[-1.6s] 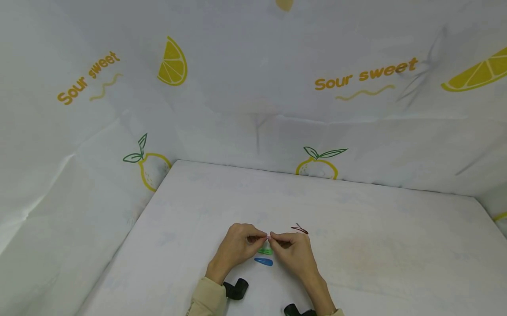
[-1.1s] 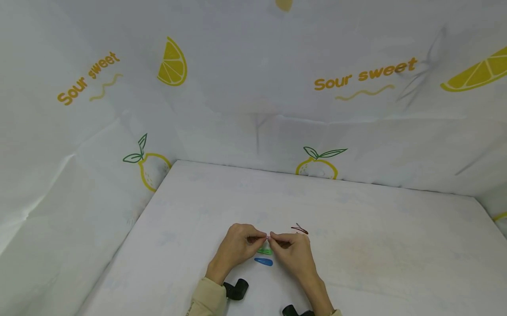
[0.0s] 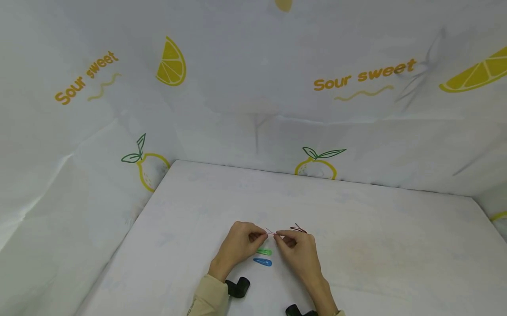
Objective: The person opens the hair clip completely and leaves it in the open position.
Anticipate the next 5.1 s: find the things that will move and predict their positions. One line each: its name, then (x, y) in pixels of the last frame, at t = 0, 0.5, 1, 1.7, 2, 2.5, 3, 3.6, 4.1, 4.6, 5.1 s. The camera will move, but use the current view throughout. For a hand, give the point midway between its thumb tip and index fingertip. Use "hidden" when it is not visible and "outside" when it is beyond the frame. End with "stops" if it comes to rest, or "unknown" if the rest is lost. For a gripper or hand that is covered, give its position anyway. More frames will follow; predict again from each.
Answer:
left hand: (273, 238) (273, 236) (276, 231) (276, 228) (276, 229) (276, 229) (276, 230) (270, 232) (263, 246) (262, 251) (265, 253)
right hand: (282, 238) (285, 238) (289, 233) (290, 231) (290, 231) (290, 230) (289, 231) (279, 236) (270, 250) (271, 253) (270, 254)

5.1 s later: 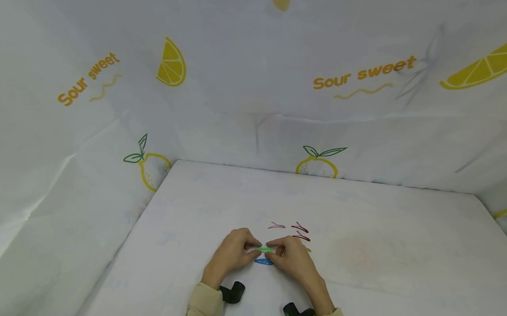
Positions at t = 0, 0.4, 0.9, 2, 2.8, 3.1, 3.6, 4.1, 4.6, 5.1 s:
green hair clip: (265, 249) (266, 249) (267, 246) (266, 242) (267, 239) (267, 239) (268, 239) (268, 239) (269, 238) (272, 235)
left hand: (266, 251) (267, 251) (268, 248) (270, 245) (271, 242) stops
right hand: (271, 253) (270, 253) (270, 249) (270, 247) (273, 244) (273, 243) (274, 242) (275, 242) (276, 241) (278, 239)

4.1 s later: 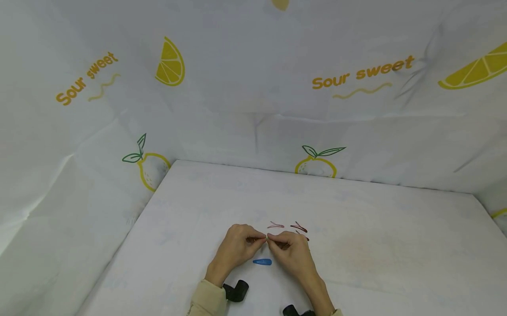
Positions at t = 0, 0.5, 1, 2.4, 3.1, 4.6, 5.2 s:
green hair clip: (267, 239) (268, 237) (271, 235) (276, 234) stops
left hand: (272, 240) (273, 240) (273, 239) (276, 238) (276, 238) (266, 261) (267, 263)
right hand: (274, 241) (275, 241) (277, 238) (287, 240) (287, 239) (269, 263) (268, 265)

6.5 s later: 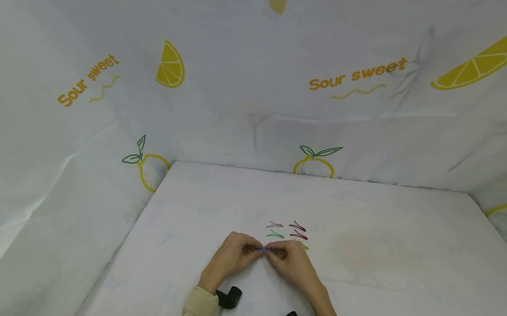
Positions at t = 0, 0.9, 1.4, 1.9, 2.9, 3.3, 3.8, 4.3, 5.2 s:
blue hair clip: (264, 251) (269, 244) (269, 243) (270, 243) (269, 242) (270, 241) (273, 240) (272, 241) (274, 244)
left hand: (270, 253) (274, 246) (275, 245) (274, 244) (274, 243) (275, 243) (276, 242) (276, 243) (275, 248)
right hand: (269, 254) (276, 248) (277, 246) (278, 245) (278, 244) (278, 243) (281, 239) (282, 242) (284, 250)

